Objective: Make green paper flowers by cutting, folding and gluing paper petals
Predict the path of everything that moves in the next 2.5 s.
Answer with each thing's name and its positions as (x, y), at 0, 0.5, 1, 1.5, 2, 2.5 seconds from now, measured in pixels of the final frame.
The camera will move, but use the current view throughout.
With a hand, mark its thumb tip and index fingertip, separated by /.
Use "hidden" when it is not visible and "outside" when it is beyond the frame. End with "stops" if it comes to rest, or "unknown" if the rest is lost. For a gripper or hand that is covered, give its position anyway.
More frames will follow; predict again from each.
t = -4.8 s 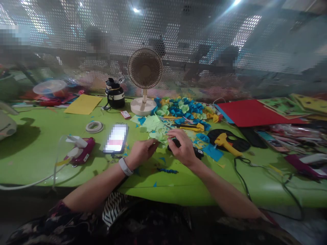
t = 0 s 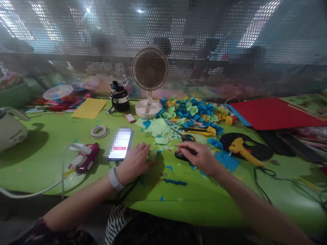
small light green paper piece: (152, 154) (158, 145) (160, 144) (164, 147) (160, 145) (160, 145)
left hand: (154, 160)/(150, 150) (164, 148)/(156, 145) (162, 145)/(157, 145) (166, 146)/(161, 145) (163, 145)/(158, 144) (163, 148)/(157, 144)
right hand: (181, 150)/(175, 147) (202, 138)/(195, 134) (227, 144)/(224, 142) (218, 152)/(216, 151) (194, 156)/(188, 149) (195, 154)/(192, 147)

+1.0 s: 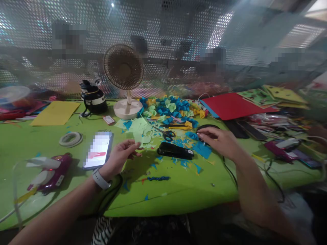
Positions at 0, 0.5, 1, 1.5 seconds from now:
right hand: (199, 135)/(197, 133) (193, 143)/(191, 142) (174, 151)/(168, 144) (175, 148)/(172, 142)

